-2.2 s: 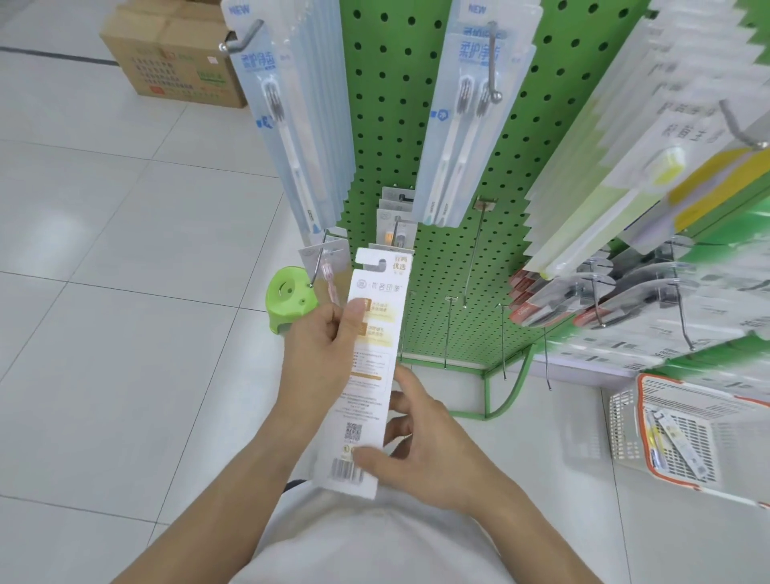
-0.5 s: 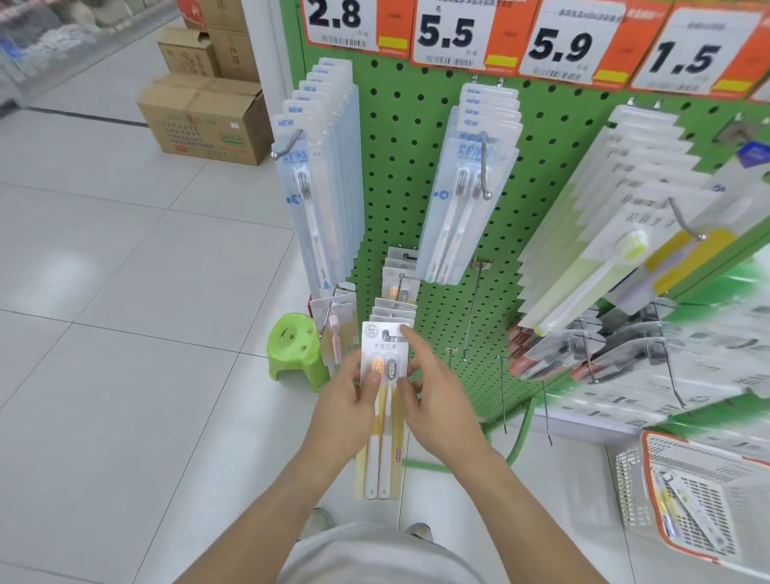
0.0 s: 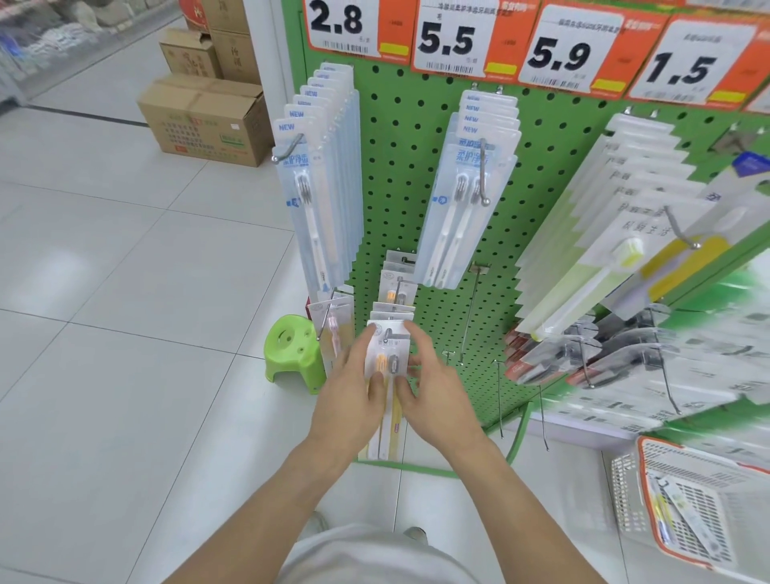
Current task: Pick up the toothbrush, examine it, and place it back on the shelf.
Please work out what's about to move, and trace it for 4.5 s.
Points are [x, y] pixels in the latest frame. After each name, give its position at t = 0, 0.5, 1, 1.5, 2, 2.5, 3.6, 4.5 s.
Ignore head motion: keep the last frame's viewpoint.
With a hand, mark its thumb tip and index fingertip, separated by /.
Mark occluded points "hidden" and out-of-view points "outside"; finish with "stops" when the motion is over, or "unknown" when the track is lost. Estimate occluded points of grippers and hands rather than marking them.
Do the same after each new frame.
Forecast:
yellow twin toothbrush pack, orange and gray heads: [386, 391] [387, 362] [379, 362] stops
yellow twin toothbrush pack, orange and gray heads: [397, 291] [397, 291] [404, 287] [403, 285] [393, 286] [383, 263] [381, 354] [404, 463]
left hand: [376, 371]/[380, 325] [370, 326]/[380, 299] [382, 281]/[387, 260] [376, 277]/[390, 274] [363, 285]/[374, 293] [347, 243]/[350, 238] [328, 239]/[340, 255] [388, 356]/[402, 339]
right hand: [399, 375]/[404, 321] [402, 322]/[409, 290] [401, 324]/[407, 293] [401, 323]/[404, 295] [398, 322]/[406, 299] [394, 321]/[413, 295] [409, 501]/[406, 454] [421, 350]/[413, 348]

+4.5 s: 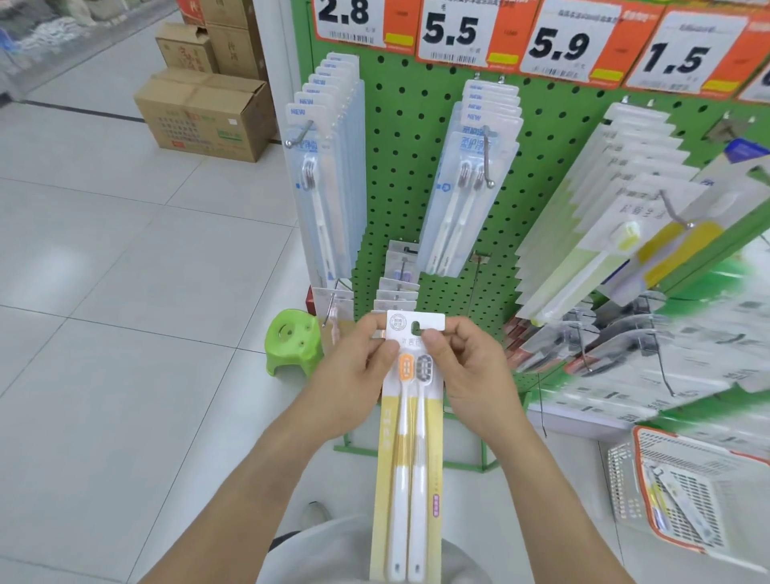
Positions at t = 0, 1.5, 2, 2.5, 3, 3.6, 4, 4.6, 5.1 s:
yellow twin toothbrush pack, orange and gray heads: [410, 440] [420, 440] [415, 433] [408, 425] [382, 409] [403, 375] [404, 366] [402, 350] [403, 355]
left hand: [394, 339]/[407, 323] [407, 407]/[433, 336] [401, 414]/[415, 348] [411, 388]/[404, 355] [373, 371]/[363, 343] [397, 405]/[398, 367] [388, 390]/[399, 370] [387, 433]/[394, 358] [399, 428]/[387, 353]
right hand: [426, 332]/[418, 331] [427, 345]/[437, 312] [441, 383]/[462, 321] [424, 396]/[433, 336] [400, 413]/[397, 390] [417, 408]/[423, 368] [420, 416]/[428, 360] [423, 439]/[431, 363] [424, 446]/[415, 385]

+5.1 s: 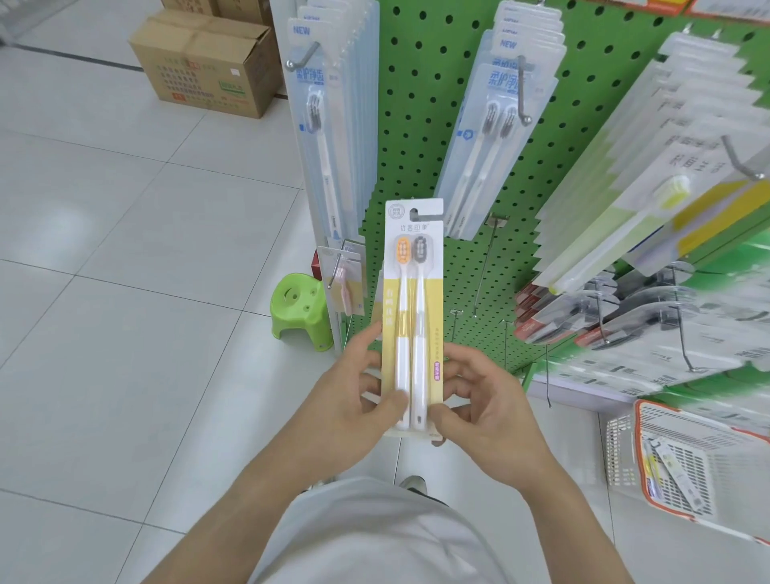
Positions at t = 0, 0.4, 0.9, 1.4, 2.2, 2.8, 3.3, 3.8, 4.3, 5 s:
yellow twin toothbrush pack, orange and gray heads: [413, 319] [413, 332] [417, 367] [418, 382] [399, 375] [396, 369] [409, 343] [409, 337] [407, 364] [392, 350]
left hand: [406, 393]/[396, 316] [406, 361]/[425, 367] [409, 392]/[427, 370] [408, 406]/[425, 391] [397, 318]/[392, 297] [401, 342]/[389, 292] [414, 329]/[393, 280] [412, 333]/[391, 287] [414, 325]/[411, 312] [373, 329]/[392, 314]
right hand: [431, 412]/[424, 351] [388, 428]/[403, 383] [427, 353]/[468, 292] [407, 327]/[429, 304] [404, 330]/[409, 295] [387, 386]/[411, 306] [402, 403]/[405, 359] [402, 411]/[405, 362] [393, 398]/[404, 396] [392, 374]/[408, 328]

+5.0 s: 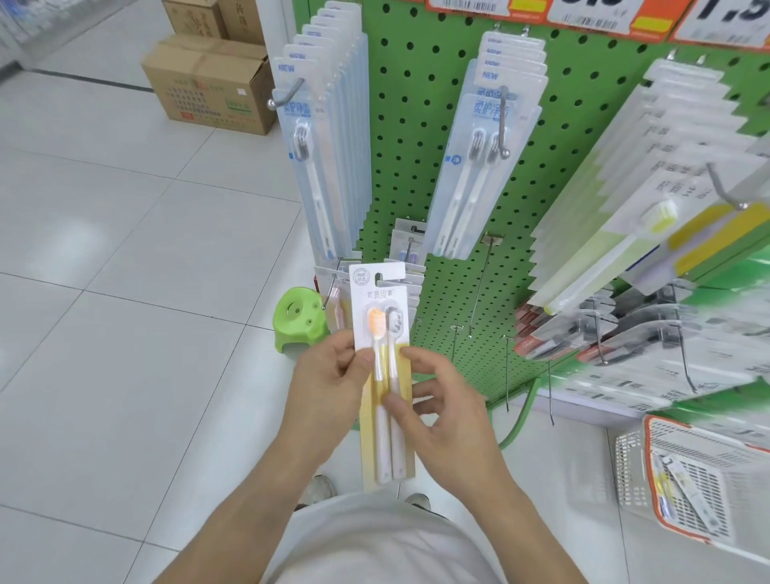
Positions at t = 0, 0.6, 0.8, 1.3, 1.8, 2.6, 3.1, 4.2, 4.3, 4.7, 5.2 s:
yellow twin toothbrush pack, orange and gray heads: [384, 373] [387, 378] [392, 378] [400, 365] [403, 338] [391, 340] stops
yellow twin toothbrush pack, blue and purple heads: [408, 249] [408, 249] [408, 249] [408, 249] [408, 249] [413, 250] [412, 246] [398, 197] [391, 214] [387, 382] [404, 410]
left hand: [365, 352]/[384, 337] [389, 343]/[373, 289] [390, 346]/[379, 293] [391, 340]/[387, 292] [380, 334]/[388, 284] [384, 241]/[397, 229] [375, 243]/[390, 236] [329, 92]/[328, 91] [312, 88]/[311, 86] [403, 230]/[416, 248] [394, 306]/[419, 299]
right hand: [383, 399]/[399, 352] [392, 405]/[409, 358] [398, 403]/[410, 358] [399, 391]/[411, 354] [408, 303]/[406, 298] [406, 299]/[404, 293] [407, 297]/[404, 295] [407, 305]/[412, 305] [407, 309]/[416, 310] [478, 246]/[469, 253] [422, 295]/[418, 288]

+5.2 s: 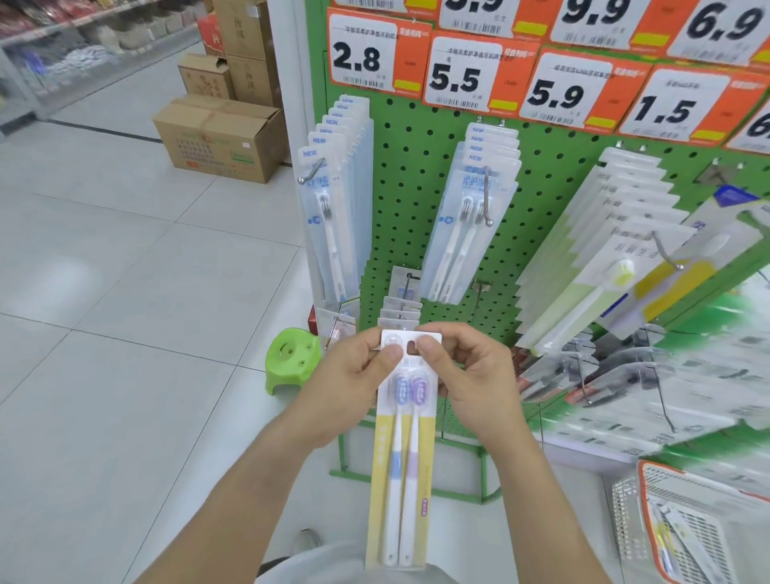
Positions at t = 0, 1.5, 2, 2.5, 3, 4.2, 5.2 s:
yellow twin toothbrush pack, blue and purple heads: [404, 446] [414, 468] [413, 470] [408, 462] [413, 461] [408, 382] [406, 403]
left hand: [395, 347]/[417, 341] [404, 442]/[419, 394] [418, 428]/[412, 404] [407, 442]/[406, 404] [401, 491]/[411, 439] [402, 468]/[406, 402] [418, 439]/[404, 384]
right hand: [421, 337]/[416, 331] [429, 428]/[440, 362] [427, 432]/[437, 369] [420, 441]/[433, 369] [423, 455]/[432, 384] [434, 456]/[422, 415] [409, 455]/[411, 438]

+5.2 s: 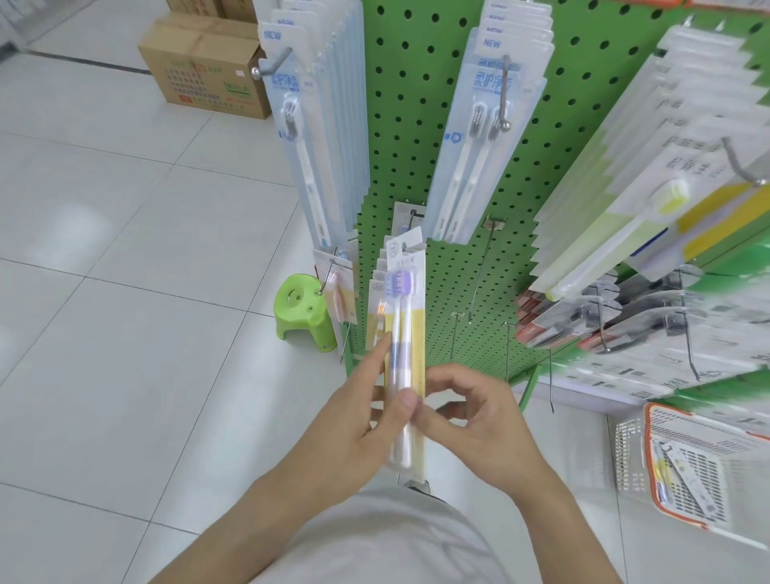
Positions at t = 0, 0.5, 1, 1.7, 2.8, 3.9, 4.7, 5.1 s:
yellow twin toothbrush pack, blue and purple heads: [404, 352] [411, 377] [413, 389] [384, 375] [382, 375] [389, 377] [388, 348] [386, 339]
left hand: [415, 390]/[402, 332] [397, 394]/[420, 384] [401, 403]/[415, 382] [365, 387]/[379, 366] [366, 361]/[365, 334] [390, 325]/[382, 274] [387, 248]/[399, 231] [390, 216]/[395, 199]
right hand: [406, 405]/[408, 389] [425, 362]/[452, 325] [404, 330]/[427, 313] [378, 449]/[377, 387] [380, 434]/[402, 365] [408, 363]/[411, 320] [413, 292]/[408, 287] [410, 285]/[406, 282]

